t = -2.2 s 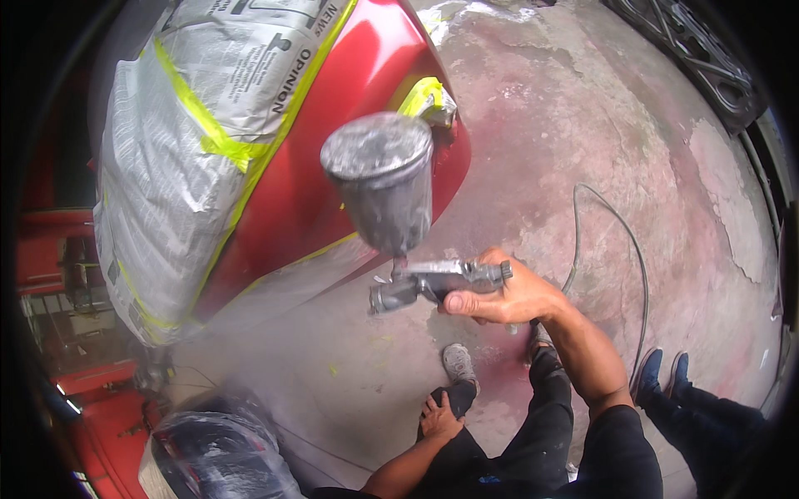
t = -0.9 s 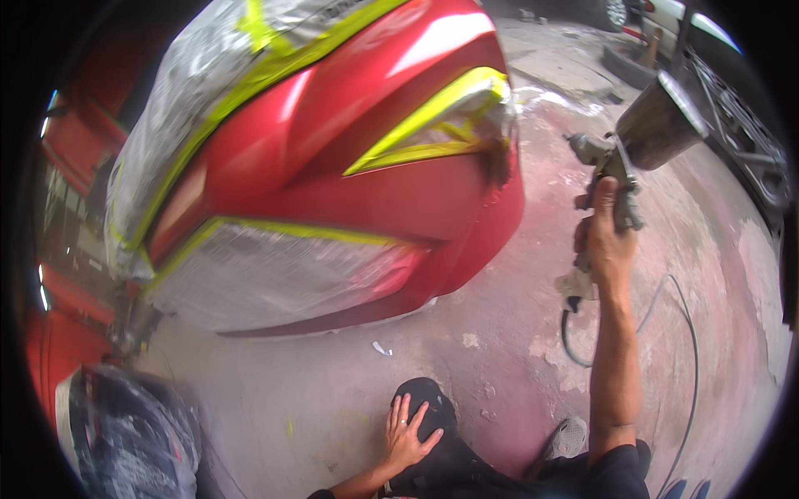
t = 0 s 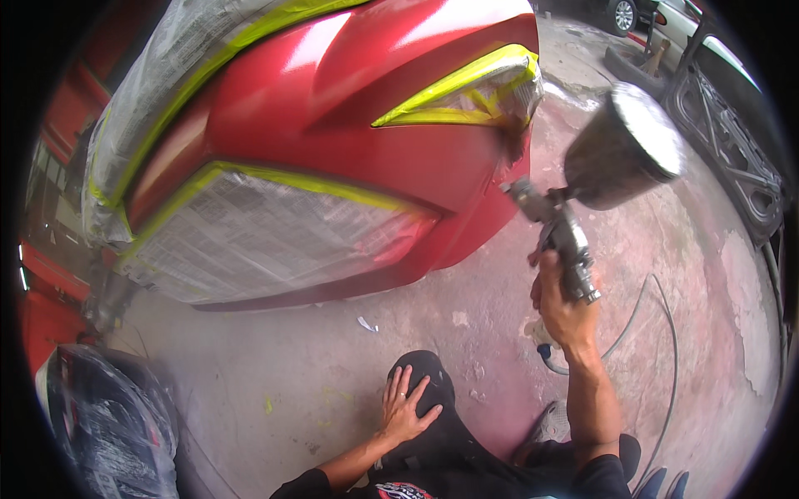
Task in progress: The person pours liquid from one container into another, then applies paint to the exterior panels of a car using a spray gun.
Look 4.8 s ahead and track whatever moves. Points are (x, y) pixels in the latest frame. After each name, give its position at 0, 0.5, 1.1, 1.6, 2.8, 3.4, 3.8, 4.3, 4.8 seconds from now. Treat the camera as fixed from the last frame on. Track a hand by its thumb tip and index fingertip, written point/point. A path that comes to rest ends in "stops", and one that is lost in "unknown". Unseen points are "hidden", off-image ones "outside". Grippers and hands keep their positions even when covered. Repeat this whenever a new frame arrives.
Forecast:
metal spray gun with paint cup: (574, 206) (584, 196) (538, 226) (540, 244) (508, 288) (557, 235) (564, 205) (516, 293) (549, 287)
left hand: (439, 409)/(428, 379) (438, 417)/(426, 387) (433, 428)/(421, 397) (422, 440)/(410, 410) (425, 470)/(410, 444) (436, 482)/(420, 468) (455, 484)/(439, 476) (457, 487)/(433, 477) (461, 494)/(443, 485)
right hand: (539, 255)/(538, 253) (560, 230)/(555, 243) (536, 264)/(533, 271) (518, 288)/(526, 288) (513, 321)/(514, 319) (553, 255)/(546, 264) (552, 221)/(546, 226) (527, 319)/(514, 316) (530, 305)/(526, 315)

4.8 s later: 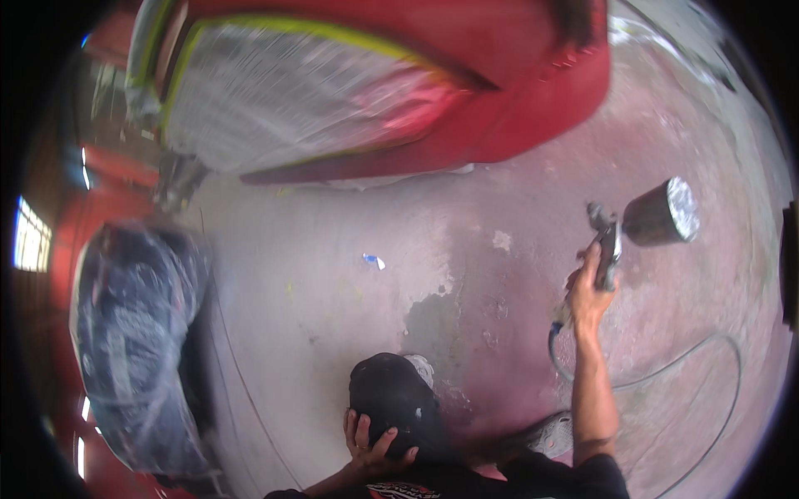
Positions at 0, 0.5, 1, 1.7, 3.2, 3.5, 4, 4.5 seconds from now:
metal spray gun with paint cup: (621, 232) (526, 259) (530, 271) (351, 231) (253, 205) (271, 207) (359, 221) (427, 217)
left hand: (413, 450)/(392, 431) (313, 481)/(325, 445) (225, 417)/(237, 378) (245, 346)/(225, 312) (228, 336)/(219, 322) (230, 328)/(222, 313) (241, 332)/(235, 312) (244, 332)/(240, 313)
right hand: (589, 246)/(581, 259) (491, 285)/(476, 292) (502, 270)/(483, 275) (333, 252)/(343, 252) (249, 221)/(254, 223) (261, 225)/(268, 229) (350, 232)/(356, 245) (409, 215)/(425, 233)

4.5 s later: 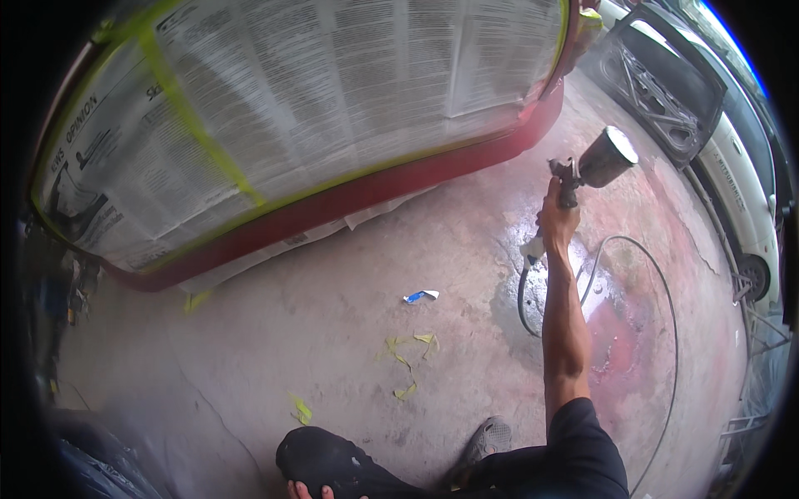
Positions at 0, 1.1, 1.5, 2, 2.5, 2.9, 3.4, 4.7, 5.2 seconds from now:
metal spray gun with paint cup: (581, 173) (150, 299) (269, 271) outside (645, 67) (618, 132) (641, 107) hidden hidden
left hand: outside/(321, 485) outside/(254, 496) outside/(251, 473) outside outside outside outside outside (236, 491)/(217, 427)
right hand: (557, 181)/(552, 198) (160, 333)/(173, 331) (237, 326)/(251, 324) (221, 39)/(255, 137) (645, 68)/(617, 90) (607, 128)/(592, 147) (631, 103)/(616, 126) unknown

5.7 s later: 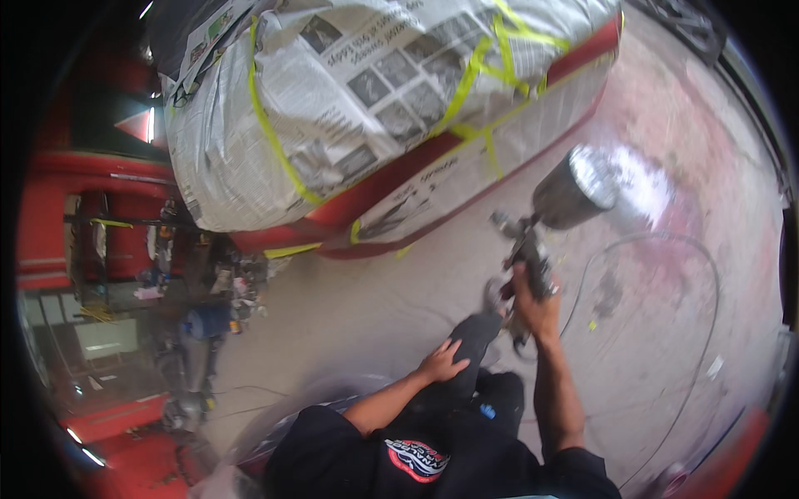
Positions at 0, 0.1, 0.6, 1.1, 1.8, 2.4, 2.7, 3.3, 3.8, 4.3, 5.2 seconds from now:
metal spray gun with paint cup: (541, 228) (562, 225) (442, 268) (412, 241) (425, 280) (465, 299) (359, 333) (325, 322) (242, 290) (285, 293) (210, 272)
left hand: (467, 364)/(456, 339) (446, 365)/(435, 333) (351, 360)/(357, 333) unknown
right hand: (515, 266)/(514, 265) (526, 254)/(527, 252) (401, 296)/(412, 300) (387, 278)/(396, 270) (413, 315)/(420, 300) (426, 299)/(437, 296) (334, 343)/(346, 338) (301, 323)/(314, 322) (229, 308)/(236, 309) (274, 295)/(288, 294) (213, 279)/(229, 277)

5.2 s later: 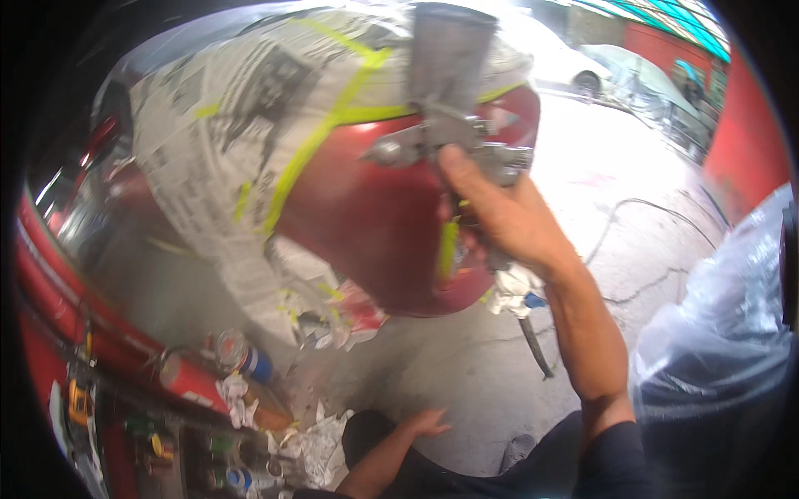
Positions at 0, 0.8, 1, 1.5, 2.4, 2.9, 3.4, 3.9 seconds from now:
metal spray gun with paint cup: (444, 119) (611, 153) (569, 192) (609, 179) (588, 202) (578, 243) (577, 247) (537, 268)
left hand: (451, 428)/(443, 410) (418, 453)/(401, 431) (420, 449)/(403, 431) (412, 446)/(394, 428) (417, 444)/(398, 427) stops
right hand: (450, 151)/(455, 198) (599, 159)/(588, 180) (584, 218)/(556, 239) (592, 186)/(581, 203) (577, 223)/(565, 237) (580, 260)/(565, 272) (566, 262)/(559, 273) (534, 289)/(528, 299)

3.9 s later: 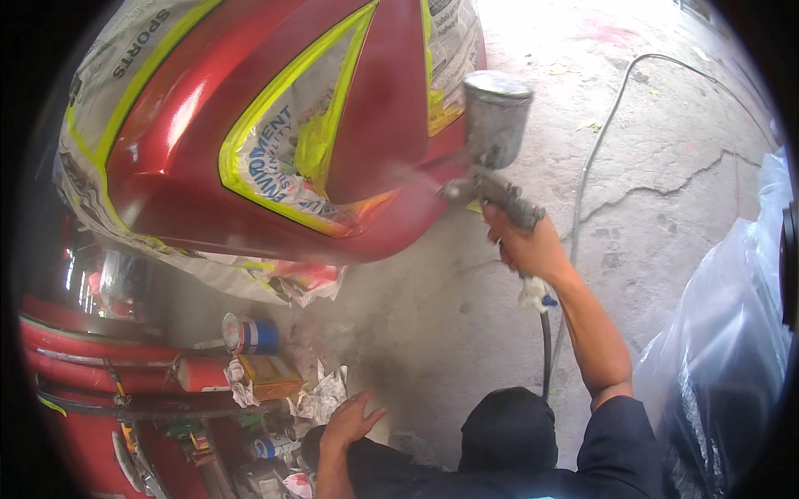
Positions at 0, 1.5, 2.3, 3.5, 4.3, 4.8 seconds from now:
metal spray gun with paint cup: (491, 168) (478, 286) (555, 190) (466, 261) (429, 338) (378, 360)
left hand: (384, 412)/(370, 391) (375, 425)/(359, 403) (378, 422)/(363, 401) (408, 425)/(397, 398) (419, 484)/(430, 483) (408, 465)/(414, 465)
right hand: (487, 209)/(487, 223) (481, 321)/(484, 326) (539, 211)/(533, 226) (465, 310)/(466, 310) (405, 359)/(415, 363) (356, 387)/(368, 388)

